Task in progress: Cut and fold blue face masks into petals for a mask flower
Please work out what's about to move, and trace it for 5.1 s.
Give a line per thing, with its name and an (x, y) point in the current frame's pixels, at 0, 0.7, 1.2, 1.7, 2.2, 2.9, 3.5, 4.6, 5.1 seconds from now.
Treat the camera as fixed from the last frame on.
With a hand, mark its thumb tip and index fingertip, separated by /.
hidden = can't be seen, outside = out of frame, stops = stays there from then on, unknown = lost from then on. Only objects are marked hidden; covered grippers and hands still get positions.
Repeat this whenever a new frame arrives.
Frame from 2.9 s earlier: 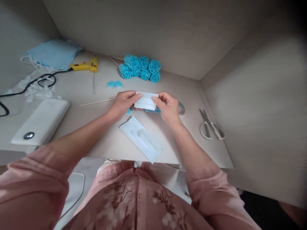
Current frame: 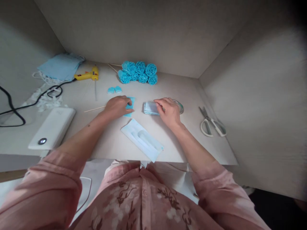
blue pleated mask piece with white back: (129, 105) (136, 108) (137, 102) (144, 102) (143, 107) (135, 99) (144, 101) (143, 103) (143, 101)
left hand: (131, 108)/(130, 107) (136, 91)/(139, 99) (141, 101)/(140, 87) (142, 102)/(141, 91) (145, 106)/(144, 104) (136, 91)/(139, 92) (144, 101)/(144, 104) (142, 100)/(140, 101) (141, 99)/(138, 99)
right hand: (157, 104)/(153, 102) (145, 98)/(142, 93) (159, 93)/(156, 87) (153, 97)/(157, 85) (148, 102)/(149, 88) (148, 106)/(142, 105) (152, 98)/(152, 100) (142, 108)/(147, 89) (146, 103)/(148, 91)

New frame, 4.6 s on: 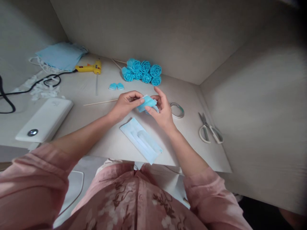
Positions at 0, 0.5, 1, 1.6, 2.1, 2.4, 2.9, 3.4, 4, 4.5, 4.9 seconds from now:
left hand: (146, 100)/(143, 100) (144, 98)/(141, 98) (147, 100)/(143, 101) (147, 103)/(143, 105) (148, 106)/(143, 108) (146, 103)/(143, 104) (145, 103)/(143, 103) (145, 102)/(143, 103) (147, 103)/(142, 105) (146, 102)/(141, 106) (145, 105)/(144, 106)
right hand: (145, 107)/(152, 89) (148, 103)/(152, 91) (145, 106)/(148, 92) (150, 102)/(151, 104) (149, 103)/(150, 98) (151, 101)/(151, 104) (152, 101)/(152, 103) (152, 101)/(152, 103) (155, 100)/(155, 102) (155, 99)/(155, 103) (147, 104)/(148, 102)

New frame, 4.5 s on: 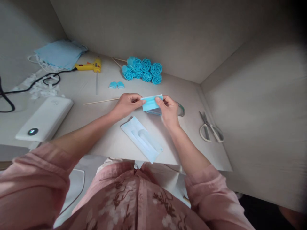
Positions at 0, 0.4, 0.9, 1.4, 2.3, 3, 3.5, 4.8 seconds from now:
blue pleated mask piece with white back: (152, 102) (150, 107) (148, 99) (147, 99) (146, 99) (153, 99) (153, 99) (152, 103)
left hand: (147, 101)/(142, 105) (146, 104)/(145, 105) (145, 97)/(141, 97) (145, 97)/(144, 93) (147, 97)/(142, 100) (147, 101)/(145, 103) (147, 102)/(144, 104) (148, 105)/(144, 107)
right hand: (156, 98)/(156, 102) (148, 103)/(149, 101) (149, 102)/(154, 90) (150, 102)/(152, 91) (150, 101)/(150, 94) (152, 100)/(153, 100) (152, 100)/(153, 99) (154, 99)/(153, 100)

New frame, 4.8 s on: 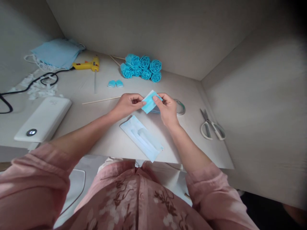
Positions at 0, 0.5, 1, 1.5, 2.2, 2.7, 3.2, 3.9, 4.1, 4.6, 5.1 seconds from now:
blue pleated mask piece with white back: (151, 102) (151, 101) (149, 105) (145, 97) (136, 91) (134, 89) (130, 84) (130, 84) (131, 85) (135, 89) (135, 89)
white-handled scissors: (210, 125) (210, 125) (210, 125) (210, 125) (210, 125) (214, 124) (171, 111) (157, 105) stops
left hand: (147, 103)/(144, 106) (147, 103)/(143, 105) (147, 102)/(144, 103) (145, 93)/(139, 95) (139, 90)/(136, 89) (138, 89)/(133, 89) (130, 85)/(130, 83) (129, 86)/(129, 83) (131, 87)/(132, 85) (137, 88)/(136, 89) (137, 87)/(137, 88)
right hand: (153, 97)/(152, 98) (153, 97)/(153, 98) (147, 101)/(148, 101) (148, 100)/(151, 93) (184, 101)/(183, 95) (206, 127)/(212, 119) (178, 105)/(156, 114) (162, 102)/(145, 110) (161, 99)/(144, 108) (164, 101)/(144, 106) (163, 102)/(146, 109)

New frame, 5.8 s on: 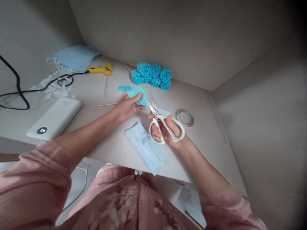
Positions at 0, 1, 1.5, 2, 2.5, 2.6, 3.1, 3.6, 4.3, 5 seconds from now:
blue pleated mask piece with white back: (140, 96) (138, 95) (143, 101) (144, 101) (143, 100) (143, 99) (141, 99) (141, 99) (144, 104) (142, 101)
left hand: (145, 92)/(142, 95) (142, 89)/(140, 94) (149, 97)/(147, 101) (150, 98)/(148, 102) (149, 97)/(146, 101) (149, 97)/(147, 101) (147, 95)/(144, 99) (147, 95)/(144, 99) (153, 103)/(150, 107) (150, 100)/(147, 103)
right hand: (168, 114)/(149, 119) (166, 117)/(148, 120) (165, 115)/(149, 118) (168, 114)/(152, 119) (163, 116)/(151, 118) (165, 115)/(150, 118) (164, 115)/(149, 119) (164, 116)/(148, 118) (166, 113)/(151, 118) (162, 115)/(150, 118)

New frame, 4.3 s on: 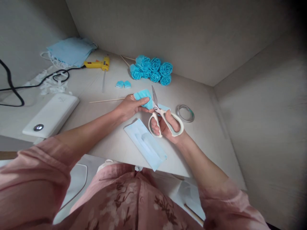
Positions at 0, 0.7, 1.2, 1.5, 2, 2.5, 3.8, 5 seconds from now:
blue pleated mask piece with white back: (144, 99) (141, 97) (141, 96) (138, 92) (143, 97) (144, 101) (147, 104) (144, 95)
white-handled scissors: (161, 114) (160, 115) (159, 115) (159, 115) (159, 114) (161, 114) (162, 113) (218, 138)
left hand: (153, 98)/(149, 103) (150, 95)/(147, 98) (147, 88)/(145, 95) (144, 85)/(142, 92) (149, 91)/(148, 99) (153, 99)/(150, 104) (155, 102)/(152, 105) (146, 88)/(144, 93)
right hand: (167, 108)/(150, 114) (162, 111)/(150, 114) (163, 112)/(149, 115) (163, 112)/(148, 115) (165, 112)/(150, 114) (165, 111)/(150, 113) (167, 109)/(153, 113) (207, 130)/(209, 123)

